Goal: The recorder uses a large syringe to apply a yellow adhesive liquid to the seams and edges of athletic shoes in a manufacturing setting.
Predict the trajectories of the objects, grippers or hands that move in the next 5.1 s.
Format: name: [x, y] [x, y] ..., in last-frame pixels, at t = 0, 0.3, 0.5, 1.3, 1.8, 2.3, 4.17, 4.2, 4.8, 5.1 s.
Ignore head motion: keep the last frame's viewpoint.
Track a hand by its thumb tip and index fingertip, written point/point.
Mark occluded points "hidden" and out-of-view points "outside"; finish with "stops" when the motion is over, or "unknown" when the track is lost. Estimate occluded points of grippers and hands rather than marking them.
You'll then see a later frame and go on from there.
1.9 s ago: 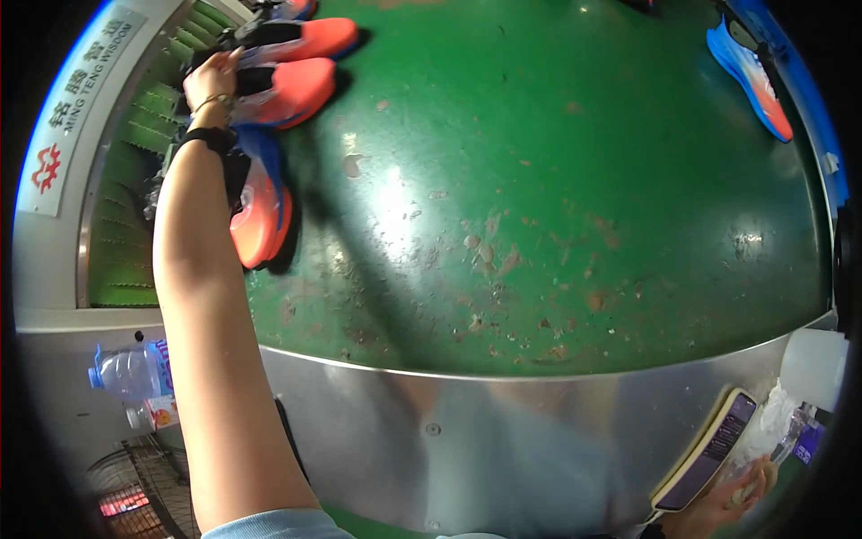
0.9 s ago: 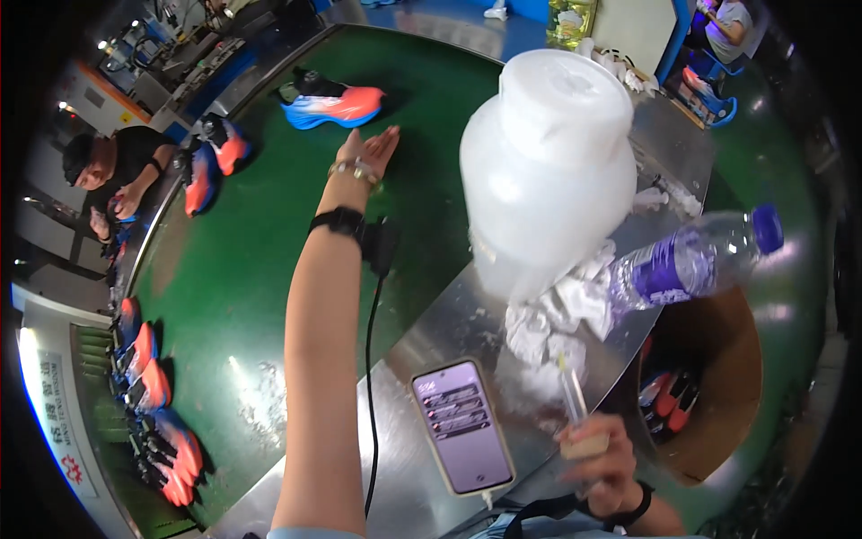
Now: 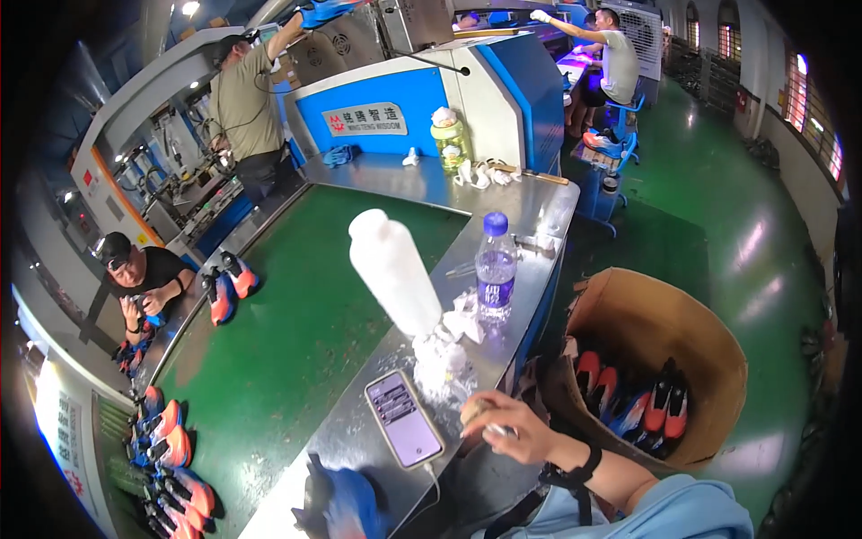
large syringe with yellow tip and sponge pad: [480, 410] [481, 408] [470, 422] [422, 537] [420, 524] [403, 517] [383, 519] [383, 520] [390, 538] outside
coral and blue athletic shoe: [337, 501] outside outside outside outside outside outside outside outside outside
left hand: [268, 481]/[278, 478] outside outside outside/[275, 527] outside/[285, 519] outside/[247, 508] outside outside outside outside
right hand: [489, 436]/[471, 434] [486, 426]/[471, 429] [479, 432]/[463, 440] outside [435, 521]/outside [419, 503]/outside [407, 504]/outside [406, 503]/outside [409, 516]/outside [427, 519]/outside

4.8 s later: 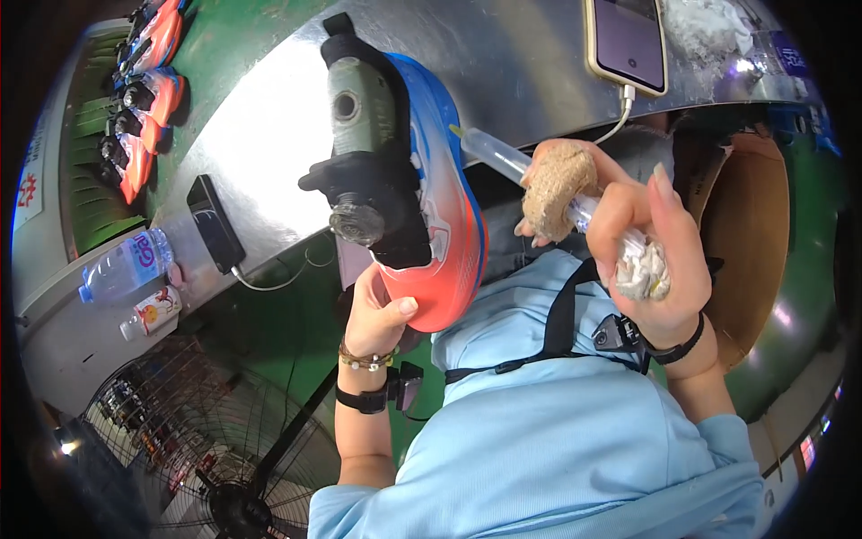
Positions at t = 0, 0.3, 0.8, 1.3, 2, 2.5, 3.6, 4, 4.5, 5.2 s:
large syringe with yellow tip and sponge pad: [550, 186] [569, 232] [703, 251] [706, 249] [684, 238] [669, 245] [750, 98] [762, 128] [758, 125] [806, 142]
coral and blue athletic shoe: [404, 189] [404, 191] [438, 146] [426, 127] [310, 73] [314, 57] [164, 70] stops
left hand: [407, 300]/[411, 251] [435, 306]/[450, 239] [534, 193]/[551, 118] [556, 145]/[557, 86] [513, 50]/[539, 46] [502, 36]/[535, 41] [217, 40]/[222, 40] unknown
right hand: [669, 168]/[592, 273] [725, 210]/[613, 333] unknown

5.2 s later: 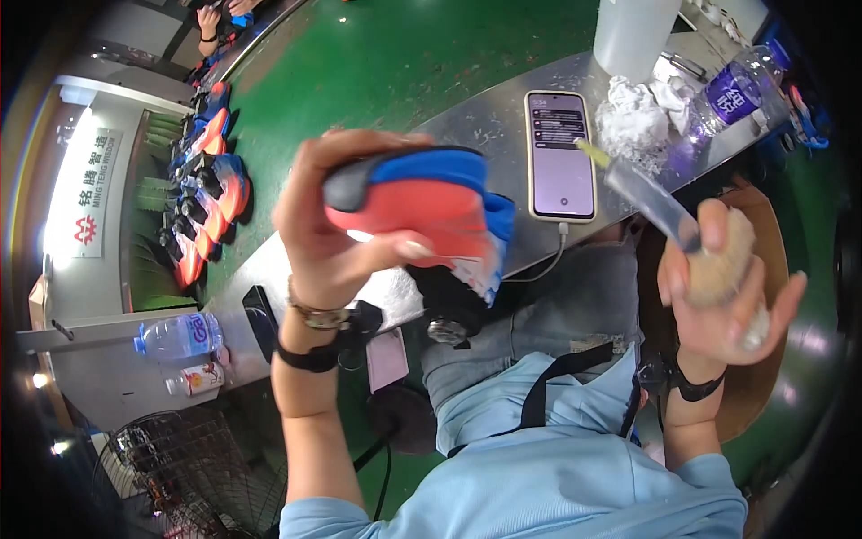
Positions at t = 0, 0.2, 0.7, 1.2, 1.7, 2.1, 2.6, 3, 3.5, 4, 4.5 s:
large syringe with yellow tip and sponge pad: [680, 229] [655, 287] [658, 237] [569, 217] [546, 230] [558, 242] [533, 218] [519, 211] [531, 246] [607, 297] [632, 292]
coral and blue athletic shoe: [438, 229] [435, 235] [440, 197] [409, 163] [400, 180] [392, 190] [388, 190] [395, 227] [432, 254] [455, 232] [478, 209]
left hand: [446, 244]/[389, 132] [476, 274]/[413, 148] [461, 272]/[404, 96] [362, 123]/[332, 58] [302, 99]/[299, 65] [285, 94]/[299, 77] [294, 159]/[303, 161] [320, 281]/[325, 268] [426, 333]/[434, 309] [493, 303]/[509, 260] [528, 233]/[548, 203]
right hand: [803, 275]/[735, 332] [818, 299]/[729, 319] [772, 258]/[717, 280] [703, 188]/[643, 291] [656, 202]/[607, 291] [654, 228]/[605, 305] [601, 224]/[562, 287] [568, 237]/[561, 225] [606, 258]/[563, 247] [694, 295]/[651, 377] [706, 341]/[661, 395]

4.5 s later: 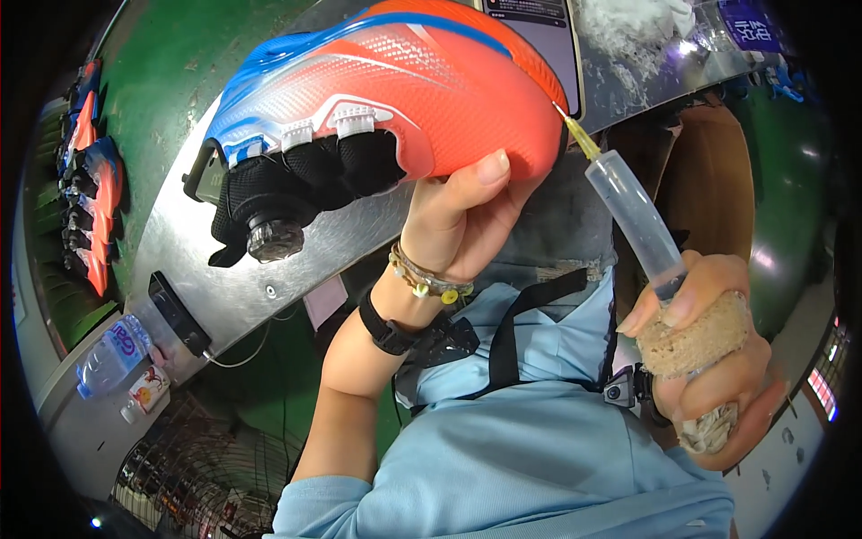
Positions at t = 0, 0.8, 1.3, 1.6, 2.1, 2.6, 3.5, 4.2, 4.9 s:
large syringe with yellow tip and sponge pad: [663, 267] [631, 260] [618, 243] [720, 148] [693, 102] [706, 110] [710, 140] [733, 391] [501, 194]
coral and blue athletic shoe: [377, 115] [331, 31] [315, 6] [155, 102] [112, 145] [106, 167] stops
left hand: [474, 147]/[500, 94] [471, 23]/[498, 27] [427, 8]/[464, 18] [146, 128]/[176, 96] [138, 105]/[133, 111] unknown
right hand: [770, 402]/[688, 434] [710, 468]/[610, 421] [679, 457]/[613, 392] [771, 314]/[698, 271] [758, 171]/[693, 184] [783, 173]/[727, 187] [776, 216]/[703, 222] unknown

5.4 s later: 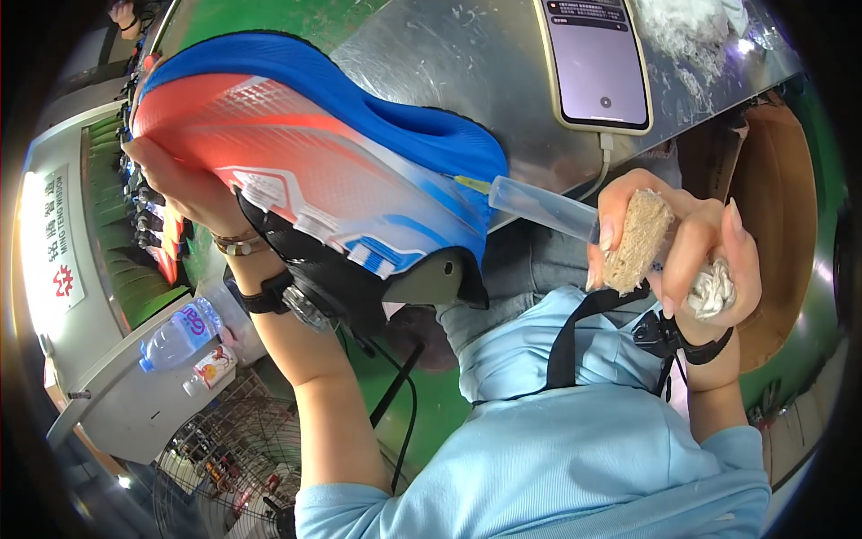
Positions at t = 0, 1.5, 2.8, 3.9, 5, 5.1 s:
large syringe with yellow tip and sponge pad: [593, 226] [559, 244] [714, 311] [690, 305] [728, 209] [718, 195]
coral and blue athletic shoe: [330, 175] [413, 234] [450, 177] [413, 134] [377, 152] [372, 160]
left hand: [142, 153]/[158, 126] [434, 348]/[430, 287] [556, 166]/[575, 88] [491, 92]/[548, 82] [430, 128]/[504, 98] [434, 136]/[501, 108]
right hand: [749, 193]/[673, 317] [630, 291]/[672, 224] unknown

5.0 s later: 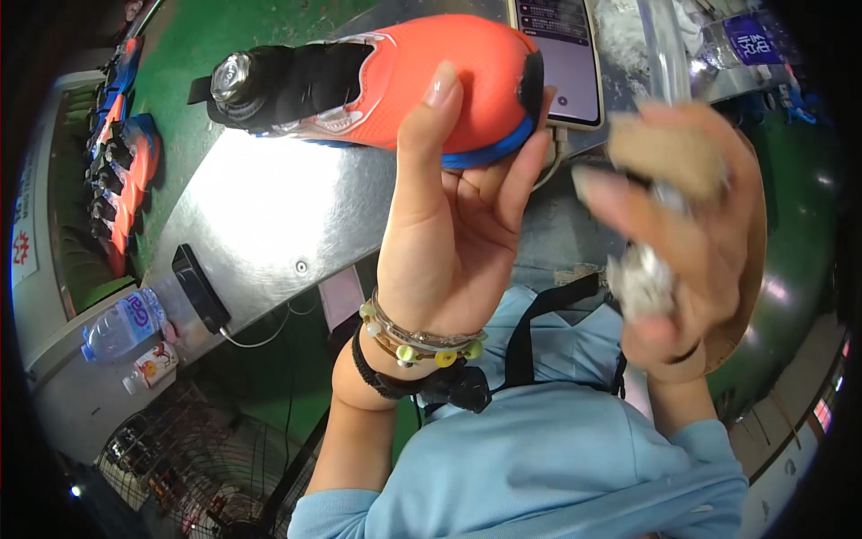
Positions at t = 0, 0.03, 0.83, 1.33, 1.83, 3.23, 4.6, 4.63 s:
large syringe with yellow tip and sponge pad: [669, 141] [659, 125] [730, 100] [485, 151] [428, 95] [722, 148] [778, 265] [777, 264]
coral and blue athletic shoe: [377, 88] [374, 91] [259, 67] [155, 130] [146, 133] stops
left hand: [421, 82]/[479, 78] [423, 88]/[476, 84] [266, 69]/[335, 41] [160, 153]/[172, 149] [234, 174]/[253, 174] outside [476, 182]/outside [459, 189]/outside
right hand: [640, 377]/[614, 215] [606, 327]/[596, 144] [676, 243]/[653, 136] [472, 228]/[462, 191] [435, 195]/[406, 155] [760, 226]/[722, 184] unknown

